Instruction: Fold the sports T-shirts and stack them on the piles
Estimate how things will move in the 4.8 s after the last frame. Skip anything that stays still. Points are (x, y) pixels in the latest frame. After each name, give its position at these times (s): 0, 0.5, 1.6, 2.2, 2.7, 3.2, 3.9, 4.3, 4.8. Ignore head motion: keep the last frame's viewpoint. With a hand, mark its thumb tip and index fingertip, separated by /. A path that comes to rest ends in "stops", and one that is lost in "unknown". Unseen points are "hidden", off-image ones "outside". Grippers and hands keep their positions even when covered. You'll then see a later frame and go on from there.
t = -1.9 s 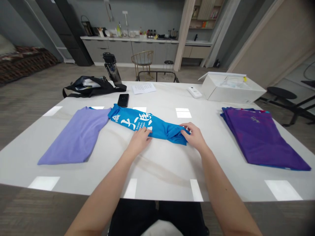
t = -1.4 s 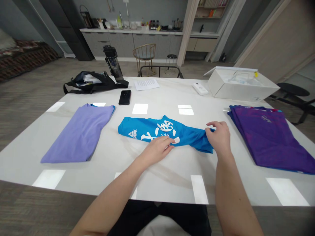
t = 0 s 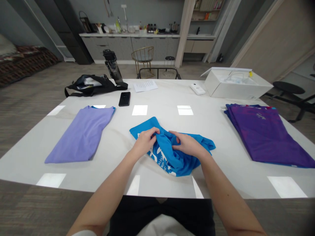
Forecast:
blue sports T-shirt: (170, 148) (175, 144) (166, 149) (174, 135) (169, 135) (164, 121) (171, 129) (170, 124) (179, 139)
left hand: (154, 137)/(160, 135) (147, 128)/(148, 131) (147, 136)/(145, 132) (133, 108)/(131, 109) (135, 127)/(129, 128) (122, 103)/(124, 103) (133, 121)/(138, 121) (141, 106)/(142, 107) (117, 58)/(120, 60)
right hand: (172, 147)/(168, 139) (188, 130)/(192, 133) (167, 136)/(163, 130) (207, 125)/(211, 126) (156, 121)/(157, 119) (192, 110)/(195, 112) (170, 119)/(171, 118) (184, 104)/(183, 103) (314, 84)/(282, 70)

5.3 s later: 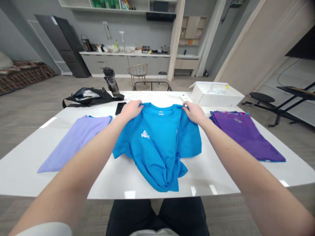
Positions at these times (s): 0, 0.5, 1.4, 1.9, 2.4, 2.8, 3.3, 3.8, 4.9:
blue sports T-shirt: (158, 141) (160, 132) (162, 130) (159, 132) (159, 133) (157, 133) (158, 131) (158, 138) (160, 143)
left hand: (143, 106)/(141, 106) (146, 96)/(144, 95) (159, 135)/(163, 133) (143, 136)/(146, 136) (142, 142)/(145, 142) (153, 156)/(153, 152) (128, 153)/(138, 147) (114, 169)/(123, 165) (100, 175)/(109, 170)
right hand: (183, 108)/(183, 106) (176, 97)/(177, 95) (168, 136)/(166, 134) (175, 139)/(172, 138) (173, 139)/(172, 140) (164, 156)/(164, 151) (189, 155)/(186, 153) (202, 169)/(198, 166) (228, 176)/(218, 170)

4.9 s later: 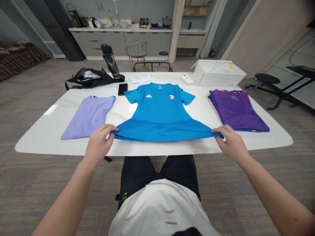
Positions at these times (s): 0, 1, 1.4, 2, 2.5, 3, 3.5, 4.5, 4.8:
blue sports T-shirt: (160, 113) (161, 118) (161, 120) (163, 121) (163, 120) (162, 124) (162, 123) (161, 119) (161, 118)
left hand: (113, 136)/(119, 134) (139, 151)/(139, 152) (138, 156)/(138, 157) (140, 146)/(140, 147) (140, 122)/(140, 123) (136, 95)/(134, 95) (137, 96)/(134, 95) (141, 85)/(139, 85) (143, 84)/(141, 86)
right hand: (215, 138)/(209, 134) (193, 150)/(191, 150) (203, 156)/(199, 156) (200, 142)/(200, 142) (189, 118)/(192, 122) (186, 95)/(185, 96) (180, 93)/(181, 93) (173, 84)/(175, 84) (169, 84)/(170, 85)

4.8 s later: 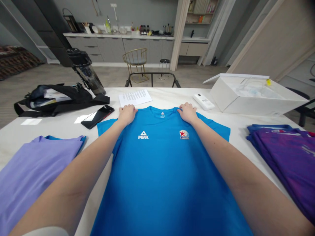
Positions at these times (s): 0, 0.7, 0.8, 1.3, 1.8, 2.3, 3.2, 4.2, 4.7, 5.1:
blue sports T-shirt: (165, 169) (164, 164) (166, 167) (166, 178) (170, 186) (171, 205) outside (174, 200) (172, 206) (172, 206)
left hand: (137, 110)/(135, 111) (153, 111)/(150, 105) (150, 114)/(147, 106) (134, 122)/(129, 114) (155, 155)/(150, 141) outside/(172, 208) outside (180, 210)/(179, 200) outside/(191, 212) outside/(193, 223)
right hand: (178, 109)/(179, 109) (177, 108)/(178, 103) (182, 110)/(183, 105) (205, 119)/(208, 113) (190, 144)/(192, 133) (199, 232)/(194, 197) outside (220, 194)/(217, 186) (224, 226)/(218, 197) (227, 215)/(223, 200)

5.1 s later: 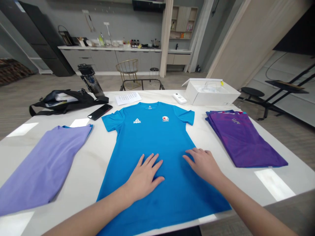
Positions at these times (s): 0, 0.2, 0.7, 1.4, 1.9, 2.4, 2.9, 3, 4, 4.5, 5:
blue sports T-shirt: (153, 153) (154, 153) (158, 146) (160, 148) (156, 153) (156, 154) (155, 157) (156, 159) (155, 154) (153, 149) (153, 149)
left hand: (163, 175)/(164, 159) (166, 136)/(169, 132) (171, 106)/(166, 103) (179, 121)/(176, 115) (188, 153)/(186, 141) (191, 168)/(189, 153) (198, 210)/(196, 188) (194, 216)/(194, 193) (114, 123)/(115, 121) (109, 115)/(110, 114) (108, 113)/(109, 113)
right hand: (184, 155)/(185, 151) (190, 123)/(190, 123) (193, 110)/(194, 110) (183, 121)/(183, 121) (186, 134)/(185, 128) (195, 150)/(194, 144) (211, 172)/(208, 166) (214, 174)/(213, 166) (141, 135)/(143, 136) (134, 111)/(135, 111) (128, 114)/(130, 110)

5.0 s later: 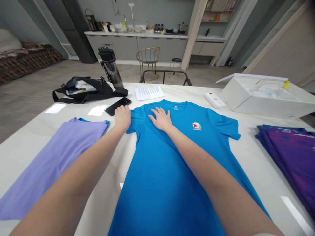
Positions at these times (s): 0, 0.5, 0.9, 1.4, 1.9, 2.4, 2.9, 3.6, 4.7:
blue sports T-shirt: (175, 164) (176, 162) (176, 164) (176, 167) (175, 160) (177, 167) (182, 184) (186, 191) (180, 160)
left hand: (127, 111)/(128, 110) (155, 112)/(150, 107) (152, 111)/(147, 104) (151, 111)/(144, 104) (165, 107)/(159, 102) (181, 130)/(179, 121) unknown
right hand: (149, 115)/(152, 110) (200, 111)/(205, 110) (207, 111)/(209, 108) (207, 114)/(214, 111) (190, 109)/(196, 104) (182, 127)/(182, 120) (189, 184)/(191, 162) outside/(234, 231) (230, 117)/(227, 115)

